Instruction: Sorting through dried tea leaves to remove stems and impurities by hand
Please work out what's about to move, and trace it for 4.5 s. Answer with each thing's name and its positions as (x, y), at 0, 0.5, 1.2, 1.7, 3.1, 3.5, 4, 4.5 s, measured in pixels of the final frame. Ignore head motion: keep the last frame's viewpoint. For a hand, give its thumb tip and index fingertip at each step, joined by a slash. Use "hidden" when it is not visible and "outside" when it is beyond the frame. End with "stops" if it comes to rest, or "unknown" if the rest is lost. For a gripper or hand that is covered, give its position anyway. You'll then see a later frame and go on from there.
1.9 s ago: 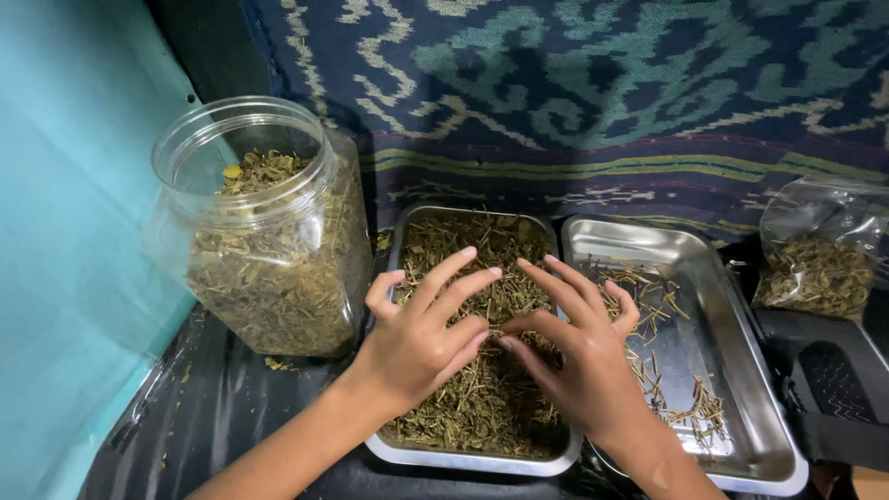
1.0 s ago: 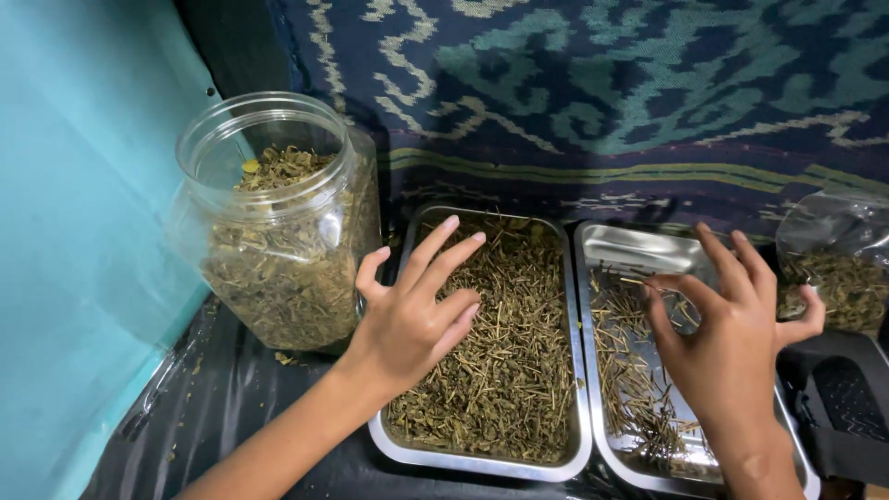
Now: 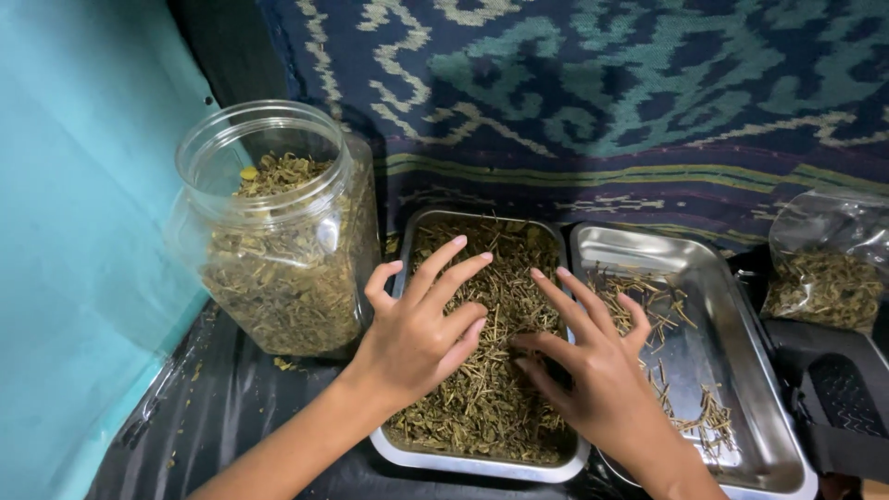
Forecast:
thin brown tea stem: hidden hidden hidden hidden hidden (508, 340) (529, 329) (534, 290)
left hand: (479, 315)/(475, 320) (484, 343)/(473, 342) (498, 339)/(496, 334) (482, 310)/(487, 315) (477, 354)/(475, 351) (494, 333)/(491, 341) (493, 328)/(496, 327) (485, 315)/(485, 321)
right hand: (520, 363)/(512, 348) (529, 356)/(518, 339) (520, 356)/(519, 335) (545, 342)/(544, 325) (544, 344)/(544, 325) (518, 356)/(519, 346) (542, 338)/(543, 339) (548, 309)/(548, 305)

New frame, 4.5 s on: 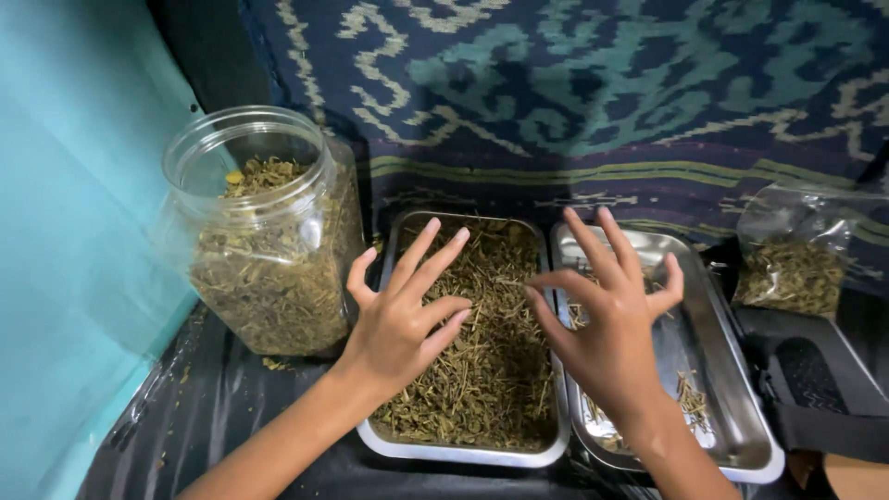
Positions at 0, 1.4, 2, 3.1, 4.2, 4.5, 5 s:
left hand: (466, 308)/(466, 313) (468, 282)/(469, 275) (475, 295)/(479, 288) (487, 302)/(482, 300) (469, 276)/(465, 282) (471, 279)/(467, 285) (490, 311)/(480, 307)
right hand: (526, 299)/(525, 296) (604, 303)/(609, 288) (496, 330)/(496, 329) (506, 311)/(504, 301) (515, 321)/(508, 298) (503, 335)/(489, 321) (514, 311)/(511, 310)

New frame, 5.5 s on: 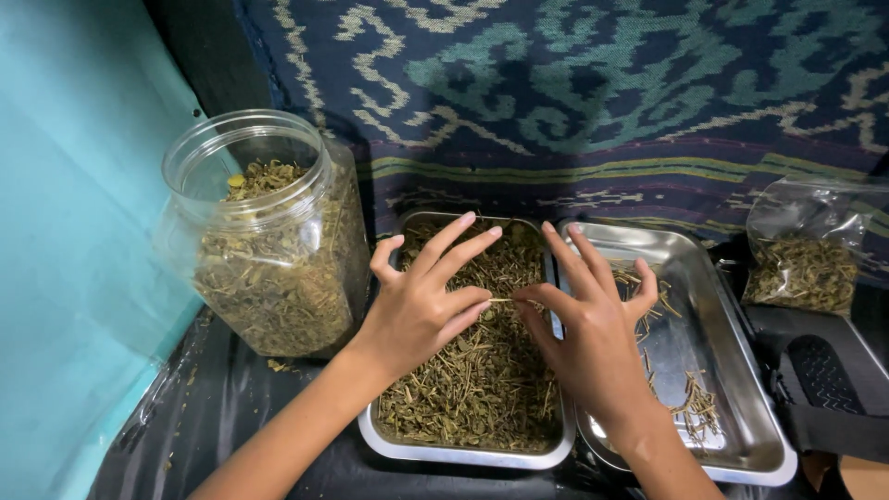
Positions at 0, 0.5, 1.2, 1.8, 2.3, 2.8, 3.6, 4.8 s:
pale straight tea stem: (501, 299) (589, 272) hidden hidden hidden hidden hidden hidden
small dried tea leaf: hidden hidden hidden (517, 329) (507, 324) (279, 133) hidden hidden
left hand: (486, 299)/(478, 307) (483, 306)/(478, 309) (478, 300)/(471, 304) (499, 329)/(502, 312) (509, 316)/(505, 311) (261, 143)/(257, 153) (480, 325)/(480, 317) (489, 337)/(484, 334)
right hand: (518, 307)/(514, 305) (601, 289)/(603, 284) (522, 376)/(535, 366) (522, 336)/(519, 330) (511, 328)/(513, 325) (513, 322)/(515, 319) (517, 332)/(512, 326) (508, 339)/(504, 328)

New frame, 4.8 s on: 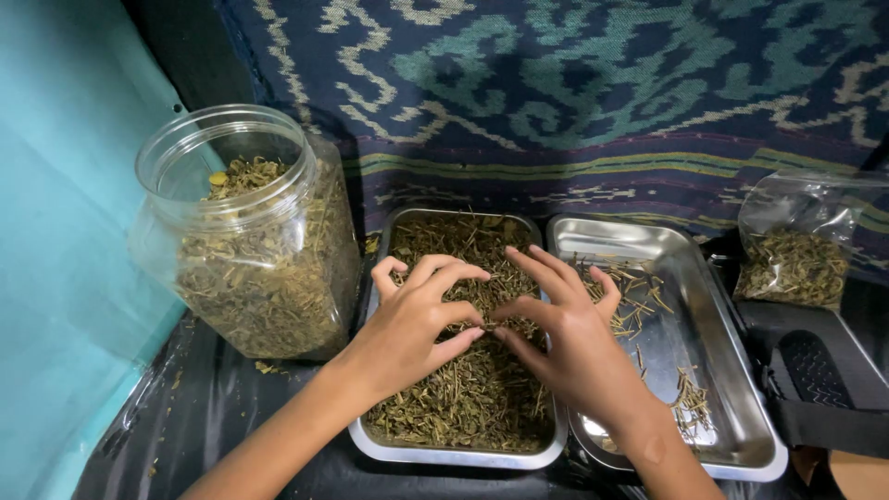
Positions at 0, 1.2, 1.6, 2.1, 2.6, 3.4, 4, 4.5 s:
left hand: (478, 335)/(473, 332) (460, 291)/(465, 289) (461, 293)/(462, 294) (469, 345)/(455, 347) (497, 321)/(499, 319) (488, 313)/(491, 312) (474, 334)/(466, 335) (468, 319)/(467, 323)
right hand: (498, 337)/(493, 326) (504, 335)/(503, 334) (549, 305)/(550, 302) (602, 282)/(607, 281) (493, 341)/(488, 323) (515, 315)/(516, 311) (558, 306)/(560, 291) (514, 322)/(510, 320)

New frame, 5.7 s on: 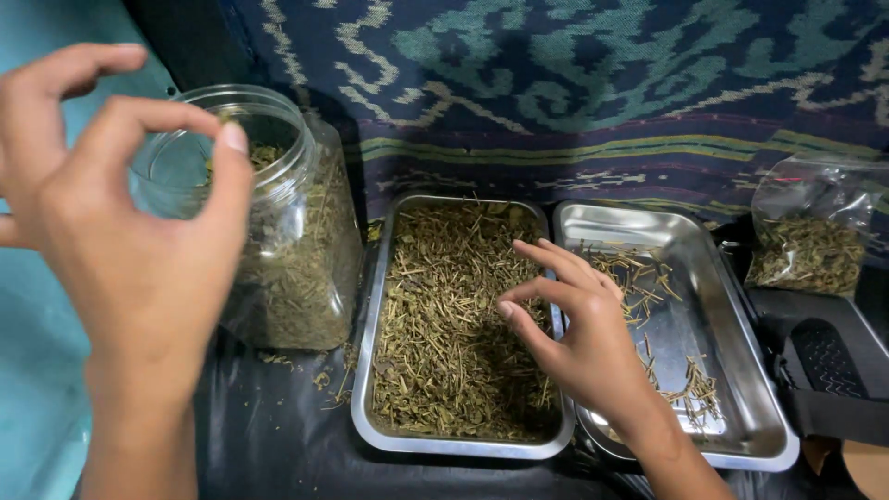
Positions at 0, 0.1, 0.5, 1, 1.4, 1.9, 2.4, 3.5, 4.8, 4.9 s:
left hand: (220, 133)/(210, 140) (203, 133)/(208, 140) (365, 199)/(362, 198) (481, 306)/(482, 304) (482, 310)/(483, 306) (506, 319)/(505, 305) (502, 312)/(490, 313) (193, 120)/(186, 97) (197, 120)/(185, 102) (203, 123)/(195, 108)
right hand: (502, 309)/(497, 306) (498, 321)/(493, 317) (496, 372)/(490, 361) (501, 368)/(500, 364) (493, 359)/(493, 348) (510, 320)/(503, 320) (513, 314)/(510, 320) (506, 336)/(505, 335) (512, 301)/(510, 302) (511, 302)/(508, 301)

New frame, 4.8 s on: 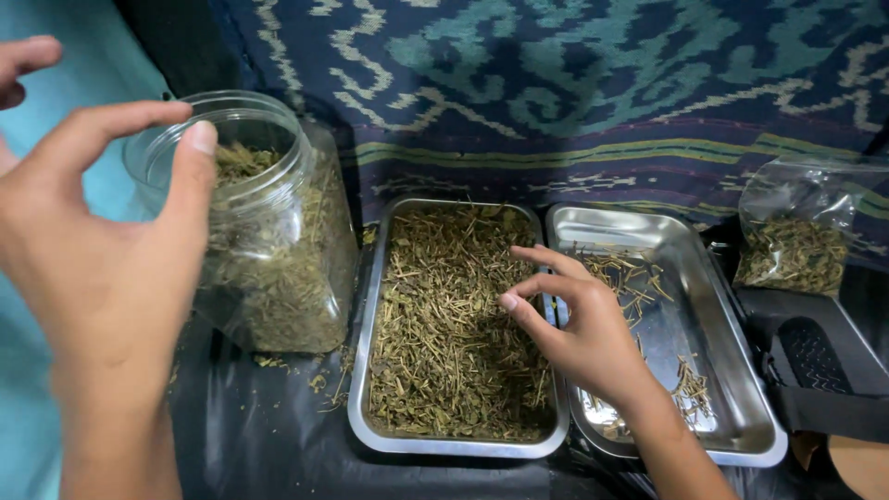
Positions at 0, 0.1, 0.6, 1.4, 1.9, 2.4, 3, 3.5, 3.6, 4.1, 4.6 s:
left hand: (193, 123)/(182, 106) (200, 126)/(192, 111) (436, 383)/(436, 293) (459, 316)/(463, 300) (458, 324)/(464, 310) (475, 320)/(479, 320) (479, 321)/(480, 317) (465, 295)/(470, 296) (467, 297)/(470, 298) (484, 315)/(487, 316) (478, 310)/(478, 314)
right hand: (505, 300)/(503, 301) (503, 300)/(501, 300) (488, 381)/(505, 307) (513, 310)/(506, 306) (497, 334)/(497, 332) (494, 334)/(497, 327) (574, 310)/(565, 295) (495, 345)/(507, 337) (505, 339)/(505, 337) (509, 325)/(506, 329) (498, 325)/(498, 324)

